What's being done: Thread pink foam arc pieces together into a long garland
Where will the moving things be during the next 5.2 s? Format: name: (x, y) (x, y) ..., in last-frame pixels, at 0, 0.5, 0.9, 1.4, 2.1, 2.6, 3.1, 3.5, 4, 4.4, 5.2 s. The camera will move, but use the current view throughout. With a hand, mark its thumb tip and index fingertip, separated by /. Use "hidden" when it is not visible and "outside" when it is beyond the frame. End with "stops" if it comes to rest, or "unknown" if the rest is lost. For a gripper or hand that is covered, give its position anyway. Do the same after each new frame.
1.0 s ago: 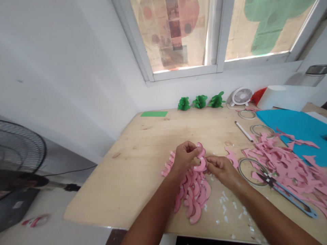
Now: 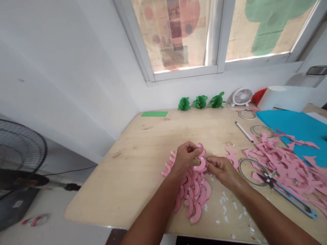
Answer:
right hand: (203, 162)/(204, 172) (203, 162)/(204, 172) (202, 162)/(204, 172) (203, 163)/(205, 172) (203, 163)/(204, 172) (203, 163)/(203, 171) (203, 165)/(204, 172) (204, 165)/(204, 171) (207, 156)/(206, 171) (202, 162)/(201, 169) (208, 158)/(210, 170)

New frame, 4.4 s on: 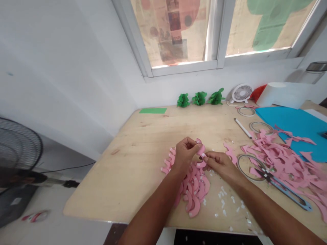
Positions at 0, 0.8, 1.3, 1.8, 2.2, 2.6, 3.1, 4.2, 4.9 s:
joined pink foam arc pieces: (202, 152) (204, 154) (205, 156) (205, 156) (205, 156) (204, 158) (203, 158) (206, 155) (212, 150)
left hand: (203, 145)/(196, 148) (204, 145)/(197, 149) (205, 147)/(198, 151) (206, 147)/(199, 151) (203, 145)/(198, 149) (199, 142)/(195, 147) (200, 143)/(195, 144) (200, 143)/(199, 140) (210, 154)/(208, 147)
right hand: (201, 158)/(200, 165) (207, 154)/(208, 166) (208, 157)/(214, 166) (208, 158)/(210, 166) (208, 158)/(210, 166) (206, 161)/(208, 169) (206, 161)/(208, 169) (209, 157)/(210, 165) (215, 152)/(217, 163)

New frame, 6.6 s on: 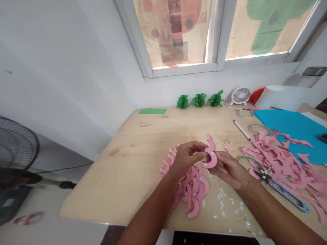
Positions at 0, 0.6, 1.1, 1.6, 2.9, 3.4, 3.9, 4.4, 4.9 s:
left hand: (209, 155)/(207, 149) (208, 156)/(208, 149) (207, 154)/(208, 150) (205, 150)/(207, 150) (204, 149)/(202, 146) (208, 153)/(208, 149) (207, 154)/(209, 142) (208, 156)/(212, 144) (206, 154)/(212, 145)
right hand: (214, 154)/(220, 166) (214, 154)/(218, 165) (214, 153)/(217, 164) (212, 154)/(210, 162) (215, 146)/(212, 150) (210, 151)/(211, 143) (216, 148)/(212, 145) (216, 147)/(212, 148) (220, 146)/(216, 143)

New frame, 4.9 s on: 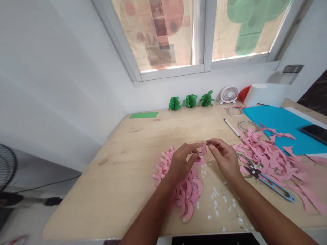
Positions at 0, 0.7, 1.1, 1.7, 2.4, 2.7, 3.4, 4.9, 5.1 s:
right hand: (209, 146)/(206, 143) (208, 150)/(205, 149) (207, 150)/(205, 148) (207, 151)/(204, 148) (209, 150)/(205, 149) (207, 150)/(205, 151) stops

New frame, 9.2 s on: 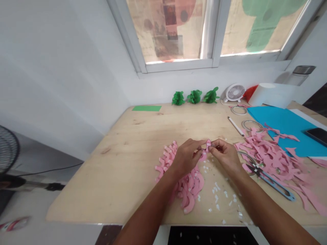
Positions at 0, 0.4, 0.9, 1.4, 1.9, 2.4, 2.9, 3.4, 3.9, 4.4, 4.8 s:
left hand: (199, 151)/(208, 142) (199, 151)/(208, 144) (199, 151)/(208, 145) (199, 152)/(207, 143) (199, 151)/(204, 144) (202, 147)/(205, 150) (203, 147)/(204, 149) (204, 147)/(203, 149) (203, 147)/(203, 149) (205, 148)/(204, 148) (205, 149)/(203, 149)

